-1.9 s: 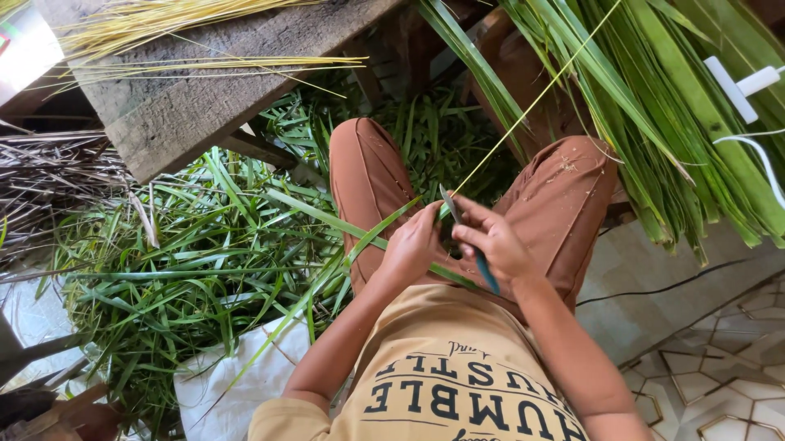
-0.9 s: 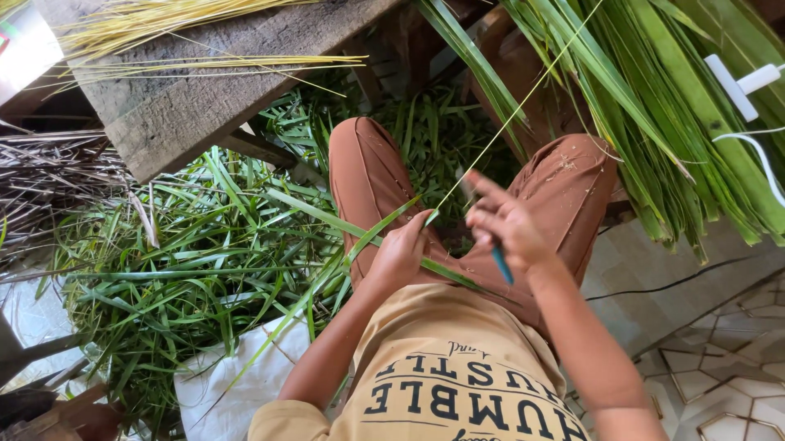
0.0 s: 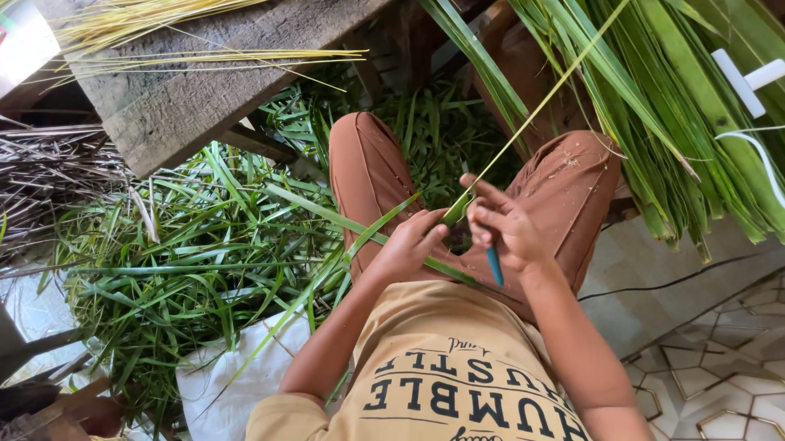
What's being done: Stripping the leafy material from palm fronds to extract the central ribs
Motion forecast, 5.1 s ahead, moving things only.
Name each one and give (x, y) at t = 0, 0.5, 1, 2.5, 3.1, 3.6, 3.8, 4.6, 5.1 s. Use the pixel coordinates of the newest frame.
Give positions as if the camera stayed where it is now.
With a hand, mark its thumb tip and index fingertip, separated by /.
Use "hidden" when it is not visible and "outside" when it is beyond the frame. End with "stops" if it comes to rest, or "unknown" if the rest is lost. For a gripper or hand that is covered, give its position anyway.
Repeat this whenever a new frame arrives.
blue-handled knife: (485, 233) (485, 246) (483, 234) (485, 248) (499, 232) (503, 219) (483, 232) (502, 204) (472, 237)
palm leaflet with thin yellow rib: (485, 173) (491, 175) (491, 179) (350, 257) (393, 244) (399, 225) (417, 222) (417, 226) (435, 217)
left hand: (444, 229)/(449, 208) (453, 224)/(452, 221) (445, 216)/(445, 218) (461, 205)/(455, 199) (457, 215)/(457, 227) (453, 209)/(459, 198) (460, 207)/(467, 206) (434, 219)/(438, 214) (448, 216)/(454, 214)
right hand: (478, 210)/(470, 174) (479, 224)/(471, 177) (473, 227)/(466, 198) (482, 226)/(483, 185) (496, 208)/(490, 177) (499, 200)/(499, 165) (475, 222)/(483, 176) (492, 186)/(500, 148) (464, 220)/(462, 191)

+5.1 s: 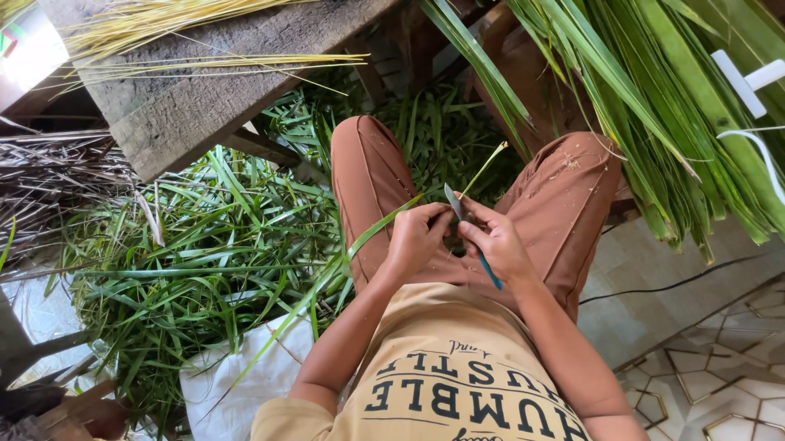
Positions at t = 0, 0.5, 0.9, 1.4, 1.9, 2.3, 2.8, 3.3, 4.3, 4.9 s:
blue-handled knife: (472, 238) (513, 200) (473, 235) (484, 230) (505, 207) (517, 207) (531, 212) (677, 212) (670, 214) (583, 200)
palm leaflet with thin yellow rib: (435, 218) (422, 230) (435, 216) (430, 223) (419, 229) (315, 108) (267, 80) hidden hidden hidden
long green palm leaflet: hidden hidden hidden hidden hidden hidden hidden (627, 103) (611, 98) (578, 55)
left hand: (448, 217)/(454, 215) (431, 229)/(434, 225) (446, 212)/(451, 210) (436, 218)/(444, 218) (427, 222)/(435, 220) (338, 108)/(349, 104) (304, 80)/(307, 76) (405, 136)/(408, 131) (439, 164)/(439, 161) (520, 195)/(527, 161)
right hand: (464, 222)/(462, 192) (502, 182)/(506, 148) (464, 217)/(461, 186) (474, 212)/(472, 178) (501, 182)/(498, 151) (512, 183)/(508, 154) (521, 193)/(522, 165) (660, 175)/(656, 185) (638, 164)/(649, 161) (561, 133)/(571, 127)

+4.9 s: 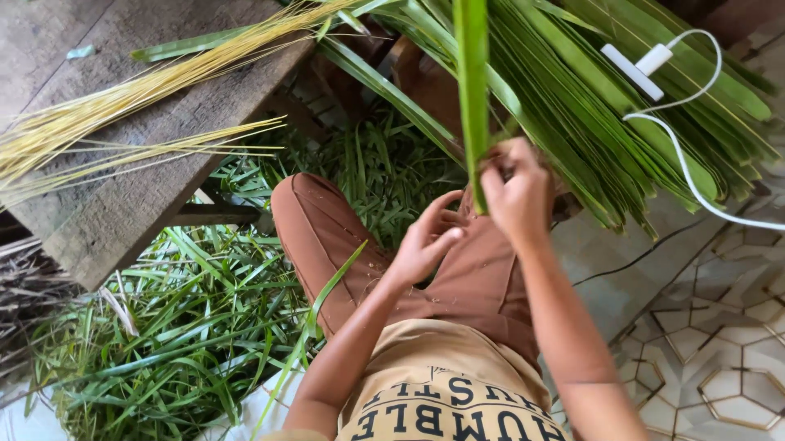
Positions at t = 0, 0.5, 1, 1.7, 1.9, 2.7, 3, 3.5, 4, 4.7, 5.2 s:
blue-handled knife: (525, 211) (435, 224) (432, 258) (436, 263) (419, 236) (442, 246) (442, 241) (440, 206) (434, 204) (427, 201) (433, 162)
long green palm leaflet: (472, 86) (397, 121) (436, 115) (433, 123) (422, 122) (421, 137) (421, 138) (405, 162) (391, 182) (379, 206) (339, 240)
left hand: (456, 231)/(455, 195) (401, 233)/(410, 237) (402, 237)/(400, 231) (401, 235)/(409, 243) (398, 236)/(407, 246) (397, 257)/(403, 273) (401, 265)/(404, 250) (379, 266)/(374, 251) (373, 258)/(369, 235) (369, 267)/(365, 241) (337, 286)/(334, 265)
right hand: (477, 164)/(484, 156) (423, 213)/(418, 200) (410, 239)/(400, 207) (417, 239)/(409, 215) (413, 238)/(408, 212) (426, 216)/(420, 186) (425, 209)/(422, 178) (425, 174)/(422, 143) (419, 169)/(416, 140) (409, 168)/(406, 148) (419, 158)/(411, 131)

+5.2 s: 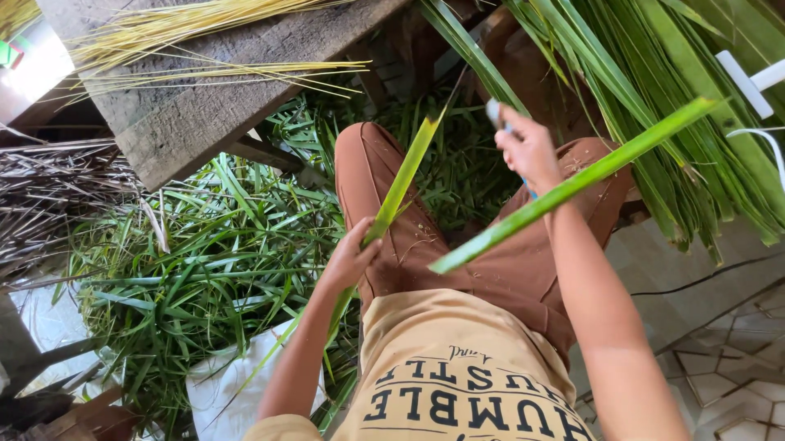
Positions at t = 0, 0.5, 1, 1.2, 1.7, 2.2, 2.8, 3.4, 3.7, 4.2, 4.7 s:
blue-handled knife: (512, 147) (505, 238) (457, 214) (457, 216) (471, 224) (468, 217) (526, 169) (465, 236) (489, 211) (509, 199) (467, 244)
long green palm leaflet: (395, 202) (427, 173) (439, 165) (448, 169) (455, 176) (450, 174) (424, 202) (453, 181) (455, 193) (444, 204) (453, 192)
left hand: (384, 245)/(385, 224) (418, 188)/(425, 184) (422, 190)/(424, 186) (426, 190)/(429, 194) (438, 196)/(443, 198) (435, 216)/(439, 203) (402, 241)/(408, 230) (431, 220)/(438, 202) (427, 241)/(435, 221) (394, 253)/(403, 235) (437, 223)/(437, 215)
right hand: (499, 139)/(498, 110) (470, 238)/(465, 239) (441, 190)/(439, 166) (440, 195)/(440, 186) (456, 203)/(450, 177) (459, 193)/(457, 164) (516, 140)/(525, 110) (451, 214)/(448, 186) (482, 184)/(479, 155) (508, 169)/(509, 143) (455, 224)/(455, 193)

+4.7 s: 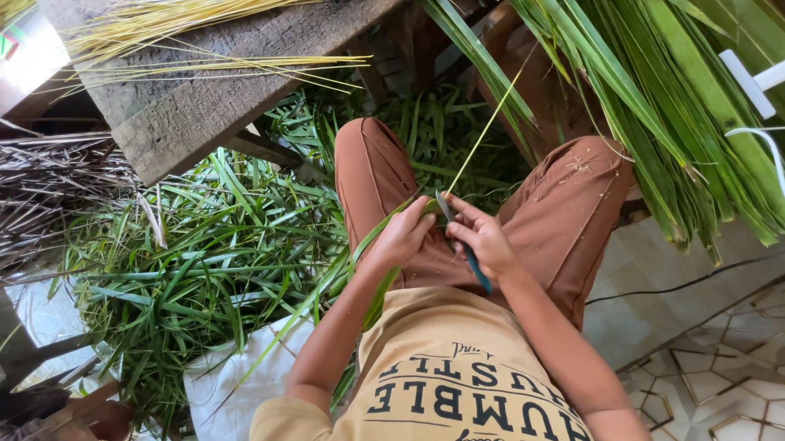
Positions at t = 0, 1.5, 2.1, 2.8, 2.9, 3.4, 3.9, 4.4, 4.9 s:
blue-handled knife: (464, 241) (492, 227) (475, 244) (521, 204) (528, 200) (467, 249) (534, 198) (484, 237) (526, 201)
long green palm leaflet: (450, 189) (453, 201) (452, 208) (430, 227) (423, 225) (440, 215) (427, 230) (456, 208) (465, 185)
left hand: (434, 220)/(434, 212) (416, 242)/(431, 215) (435, 227)/(450, 218) (396, 256)/(409, 250) (386, 254)/(400, 248) (423, 233)/(439, 230) (397, 253)/(411, 254) (451, 222)/(460, 216) (429, 258)/(428, 225)
right hand: (452, 221)/(452, 190) (485, 198)/(479, 169) (465, 223)/(463, 196) (519, 177)/(516, 149) (529, 171)/(529, 144) (454, 232)/(451, 203) (534, 169)/(530, 138) (477, 209)/(474, 180) (523, 171)/(522, 142)

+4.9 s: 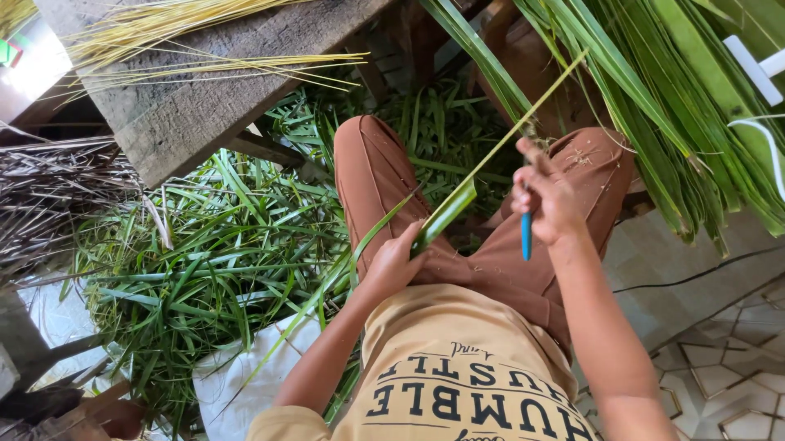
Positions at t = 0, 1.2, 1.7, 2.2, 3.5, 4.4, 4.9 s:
blue-handled knife: (527, 198) (488, 246) (501, 233) (488, 223) (497, 226) (514, 205) (477, 243)
long green palm leaflet: (466, 184) (496, 169) (506, 156) (491, 140) (493, 164) (455, 166) (414, 182)
left hand: (431, 257)/(430, 225) (454, 217)/(463, 218) (452, 231)/(462, 225) (437, 217)/(443, 204) (438, 237)/(448, 234) (429, 221)/(434, 206) (447, 184)/(444, 177)
right hand: (524, 168)/(523, 140) (476, 224)/(470, 197) (495, 198)/(495, 170) (476, 201)/(480, 165) (488, 199)/(484, 171) (511, 177)/(510, 145) (472, 221)/(473, 188)

